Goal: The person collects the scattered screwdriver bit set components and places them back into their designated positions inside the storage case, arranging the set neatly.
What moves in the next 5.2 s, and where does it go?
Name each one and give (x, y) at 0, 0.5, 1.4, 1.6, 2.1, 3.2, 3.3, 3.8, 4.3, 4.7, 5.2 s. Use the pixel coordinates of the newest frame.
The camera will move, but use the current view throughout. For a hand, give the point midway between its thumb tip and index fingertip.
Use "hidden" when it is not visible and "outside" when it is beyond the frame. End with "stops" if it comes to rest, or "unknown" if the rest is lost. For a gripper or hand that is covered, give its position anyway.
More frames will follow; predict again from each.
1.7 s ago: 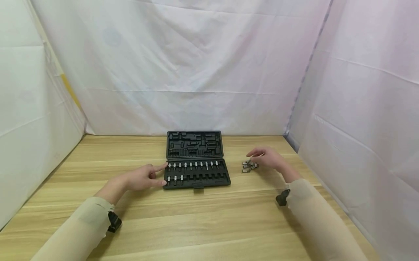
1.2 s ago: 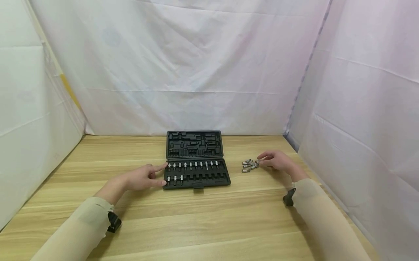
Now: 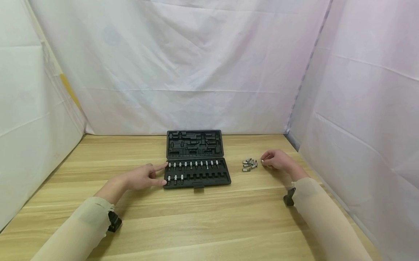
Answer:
silver screwdriver bit socket: (263, 161) (257, 153) (234, 152) (230, 154) (224, 161) stops
right hand: (264, 163) (258, 151) (234, 152) (230, 153) (224, 160) (221, 162) (221, 162) (223, 161) (239, 154) (256, 159) (259, 166)

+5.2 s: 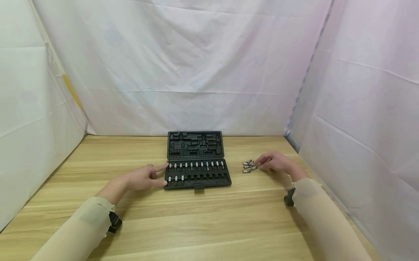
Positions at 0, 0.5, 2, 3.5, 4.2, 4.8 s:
silver screwdriver bit socket: (255, 167) (257, 167) (224, 160) (189, 172) (189, 177) (189, 179)
right hand: (259, 167) (260, 167) (223, 161) (187, 173) (188, 178) (185, 175)

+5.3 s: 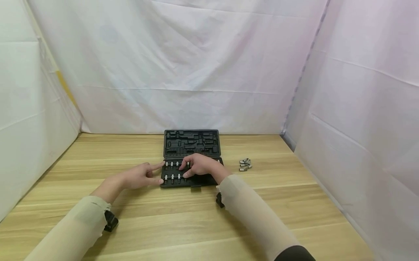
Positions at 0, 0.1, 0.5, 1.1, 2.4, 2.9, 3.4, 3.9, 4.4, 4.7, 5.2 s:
silver screwdriver bit socket: (242, 170) (242, 170) (242, 170) (242, 170) (241, 170) (236, 166) (230, 161) (222, 159) (210, 163) (205, 165) (198, 168)
right hand: (181, 175) (181, 175) (181, 175) (181, 175) (243, 172) (240, 170) (231, 158) (221, 158) (209, 161) (203, 164) (197, 169)

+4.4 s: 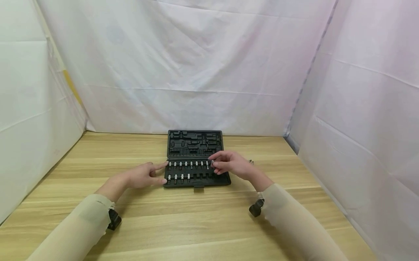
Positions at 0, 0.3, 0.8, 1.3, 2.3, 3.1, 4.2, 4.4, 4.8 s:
silver screwdriver bit socket: (213, 164) (208, 166) (202, 169) (195, 173) (195, 178) stops
right hand: (212, 162) (206, 165) (200, 169) (194, 174) (192, 174) (193, 173) (251, 168) (254, 169) (255, 173)

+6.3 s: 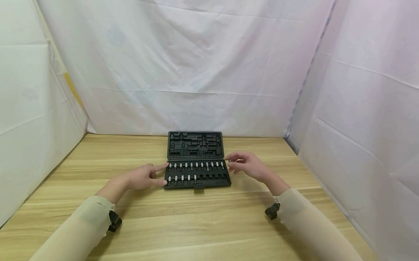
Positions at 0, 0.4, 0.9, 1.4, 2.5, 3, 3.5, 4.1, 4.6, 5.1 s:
silver screwdriver bit socket: (228, 164) (221, 163) (211, 166) (202, 172) (201, 178) stops
right hand: (228, 162) (220, 164) (211, 166) (202, 173) (199, 174) (199, 175) (200, 176) (203, 172) (237, 160) (255, 166)

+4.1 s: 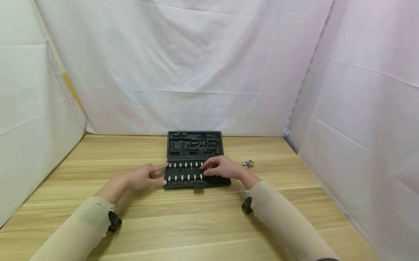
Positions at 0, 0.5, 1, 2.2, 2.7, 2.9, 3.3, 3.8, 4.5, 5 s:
silver screwdriver bit socket: (251, 165) (251, 165) (251, 164) (251, 163) (234, 164) (228, 164) (222, 165) (216, 168) (208, 174) (207, 176)
right hand: (203, 172) (237, 160) (255, 165) (251, 163) (234, 164) (228, 163) (222, 165) (215, 169) (207, 174) (207, 176)

